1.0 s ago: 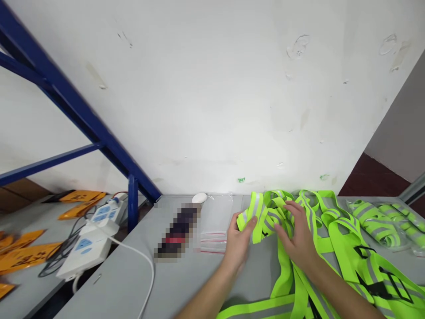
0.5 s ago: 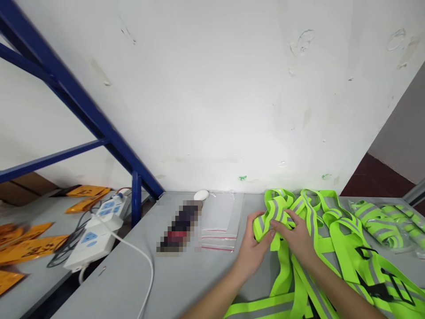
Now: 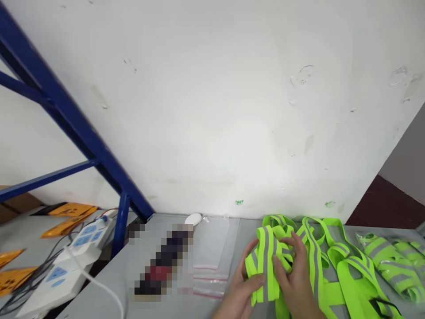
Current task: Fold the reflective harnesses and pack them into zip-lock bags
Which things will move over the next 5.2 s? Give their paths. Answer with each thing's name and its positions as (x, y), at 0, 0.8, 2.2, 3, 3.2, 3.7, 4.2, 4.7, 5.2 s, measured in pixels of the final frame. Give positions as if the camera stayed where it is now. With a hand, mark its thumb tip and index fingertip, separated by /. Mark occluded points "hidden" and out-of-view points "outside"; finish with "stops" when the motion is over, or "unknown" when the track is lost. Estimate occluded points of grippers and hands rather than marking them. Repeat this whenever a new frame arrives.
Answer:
neon green reflective harness: (268, 263) (265, 276) (283, 318) (302, 287) outside outside outside (286, 309) (298, 284)
clear zip-lock bag: (211, 245) (211, 245) (254, 251) (259, 239) (266, 244) (266, 243) (274, 245) (266, 245) (263, 232)
left hand: (265, 273)/(256, 240) (267, 297)/(263, 247) (271, 272)/(275, 266) (270, 275)/(275, 274) (271, 282)/(278, 286) (272, 272)/(278, 271) (270, 275)/(275, 273) (265, 277)/(271, 277) (271, 278)/(278, 279)
right hand: (278, 255)/(290, 233) (264, 302)/(265, 259) outside/(286, 306) (305, 318)/(300, 276) outside/(287, 300) outside/(287, 309) outside/(280, 305) outside/(289, 295) (297, 310)/(294, 278)

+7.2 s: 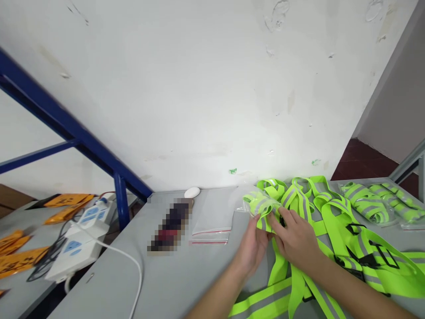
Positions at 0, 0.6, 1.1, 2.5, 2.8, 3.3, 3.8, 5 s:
clear zip-lock bag: (257, 205) (259, 205) (258, 206) (256, 207) (255, 204) (259, 203) (260, 213) (261, 217)
left hand: (262, 211)/(269, 200) (262, 222)/(259, 234) (259, 221)/(262, 228) (269, 223)/(270, 229) (261, 222)/(262, 228) (271, 234)/(273, 240) (271, 234)/(275, 217) (271, 247)/(265, 234)
right hand: (281, 226)/(269, 216) (285, 226)/(271, 218) (283, 230)/(266, 219) (276, 227)/(272, 215) (277, 227)/(274, 213) (276, 227)/(278, 229) (273, 220)/(275, 232) (278, 230)/(281, 239)

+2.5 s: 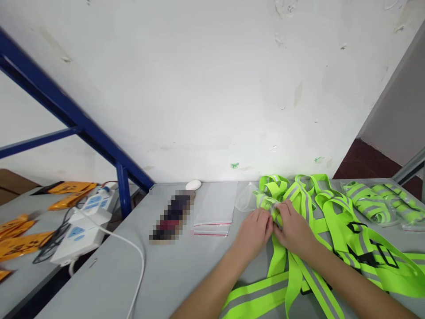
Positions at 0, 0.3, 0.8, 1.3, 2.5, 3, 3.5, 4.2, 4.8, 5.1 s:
clear zip-lock bag: (256, 201) (256, 198) (260, 197) (261, 207) (261, 211) (267, 209) (265, 211) (268, 208) (263, 213) (264, 212)
left hand: (269, 218)/(270, 224) (261, 217)/(262, 222) (271, 229)/(273, 235) (271, 229)/(275, 213) (271, 241)/(265, 229) (263, 221)/(265, 227) (257, 234)/(262, 225) (254, 223)/(265, 220) (255, 210)/(256, 203) (256, 214)/(260, 214)
right hand: (276, 222)/(273, 210) (277, 222)/(275, 208) (277, 222)/(278, 224) (273, 215)/(275, 227) (278, 226)/(281, 234) (278, 234)/(278, 241) (279, 231)/(279, 236) (280, 229)/(277, 233) (272, 229)/(271, 219) (284, 219)/(285, 224)

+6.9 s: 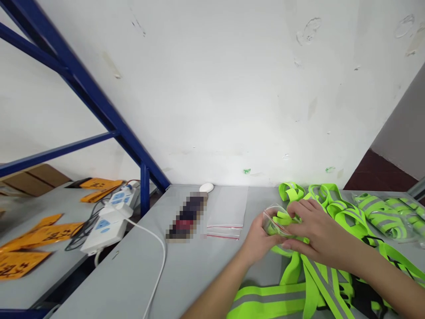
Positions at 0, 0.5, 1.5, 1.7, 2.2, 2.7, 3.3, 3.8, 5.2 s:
neon green reflective harness: (282, 229) (279, 233) (280, 228) (282, 229) (287, 241) (294, 239) (288, 239) (283, 240) (284, 236)
clear zip-lock bag: (279, 227) (277, 231) (278, 226) (282, 226) (287, 239) (294, 237) (288, 237) (283, 238) (283, 233)
left hand: (289, 239)/(282, 214) (285, 231)/(281, 219) (276, 219)/(264, 199) (281, 223)/(278, 206) (299, 223)/(299, 228) (298, 219)/(294, 229) (285, 220)/(281, 225) (271, 217)/(265, 224) (280, 222)/(279, 216)
right hand: (284, 243)/(285, 238) (286, 233)/(280, 224) (302, 217)/(300, 221) (301, 217)/(300, 221) (302, 221)/(301, 226) (306, 222)/(303, 228) (310, 225)/(309, 234) (308, 224)/(307, 233) (306, 225)/(304, 228)

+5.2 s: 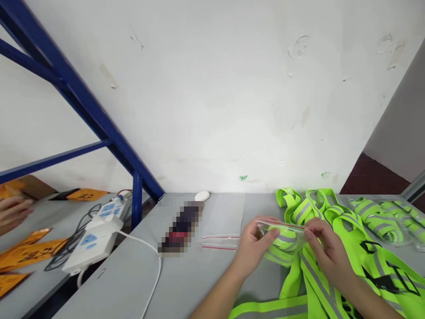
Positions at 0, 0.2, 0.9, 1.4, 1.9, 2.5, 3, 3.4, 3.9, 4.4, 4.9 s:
neon green reflective harness: (283, 245) (284, 249) (283, 249) (320, 228) outside outside outside outside stops
clear zip-lock bag: (282, 242) (283, 245) (281, 244) (322, 225) outside outside outside outside stops
neon green reflective harness: (356, 244) (356, 244) (356, 244) (356, 244) (356, 244) (334, 211) (308, 212) (306, 236) (303, 243) (279, 233) (289, 225)
neon green reflective harness: (307, 296) (307, 296) (307, 296) (307, 296) (307, 296) (297, 207) (277, 222) (269, 290) (272, 289) (265, 295) (271, 263)
left hand: (279, 230)/(277, 224) (284, 238)/(281, 234) (284, 227)/(288, 229) (299, 233)/(291, 208) (417, 223)/(413, 226) (380, 255)/(401, 262) (362, 238)/(366, 237) (305, 245)/(309, 240) (274, 240)/(278, 228) (291, 273)/(268, 218) (288, 272)/(295, 256)
right hand: (304, 232)/(303, 235) (297, 243)/(294, 247) (291, 234)/(298, 247) (350, 208)/(347, 216) outside outside outside outside/(324, 285) (315, 242)/(310, 239) (269, 193)/(268, 194) (319, 234)/(315, 222)

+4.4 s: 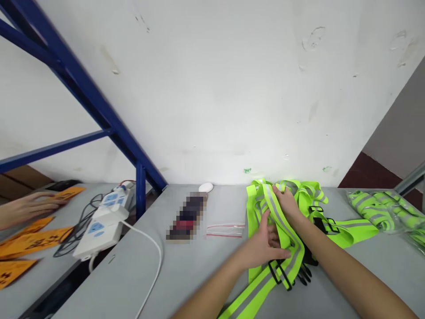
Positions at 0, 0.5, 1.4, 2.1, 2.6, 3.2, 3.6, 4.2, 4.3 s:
neon green reflective harness: (282, 222) (292, 214) (298, 202) (297, 192) (309, 199) (292, 199) (321, 158) (313, 195) (316, 197)
neon green reflective harness: (269, 275) (275, 247) stops
left hand: (294, 256)/(270, 208) (291, 254)/(298, 241) (266, 235)/(278, 220) (191, 179)/(196, 179) (224, 163)/(223, 164) (260, 103)/(265, 92) (129, 105)/(126, 81) (281, 221)/(278, 215) (283, 226)/(282, 214)
right hand: (272, 185)/(271, 186) (318, 222)/(315, 212) (339, 212)/(338, 208) (399, 197)/(414, 199) (411, 182)/(418, 180) (286, 213)/(286, 184) (339, 143)/(338, 134) (360, 230)/(347, 213) (378, 253)/(370, 240)

